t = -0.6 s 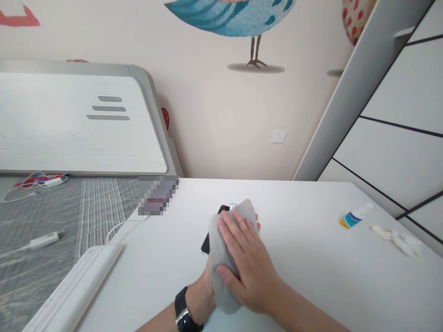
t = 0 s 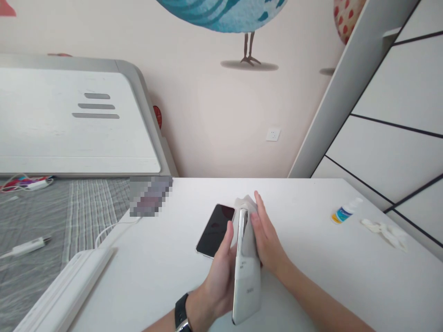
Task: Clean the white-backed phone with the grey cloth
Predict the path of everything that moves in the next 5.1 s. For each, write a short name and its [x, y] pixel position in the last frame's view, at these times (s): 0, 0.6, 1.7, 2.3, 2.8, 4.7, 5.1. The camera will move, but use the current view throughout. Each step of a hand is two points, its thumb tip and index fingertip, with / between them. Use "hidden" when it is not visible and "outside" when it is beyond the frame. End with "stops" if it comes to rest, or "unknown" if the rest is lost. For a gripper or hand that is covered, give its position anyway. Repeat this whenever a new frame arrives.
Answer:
white-backed phone: [246, 266] [228, 241] [231, 247] [243, 277] [242, 277] [233, 254] [235, 233]
grey cloth: [249, 226] [239, 247] [259, 223] [260, 237] [266, 248] [238, 253] [242, 270]
left hand: [236, 224]/[265, 229] [218, 209]/[238, 204] [219, 216]/[241, 219] [243, 228]/[261, 240] [246, 228]/[259, 245] [222, 220]/[241, 218] [230, 214]/[220, 194]
right hand: [249, 221]/[252, 197] [235, 233]/[233, 222] [274, 215]/[251, 205] [247, 229]/[246, 231] [248, 227]/[243, 234] [217, 287]/[217, 238] [233, 248]/[224, 246]

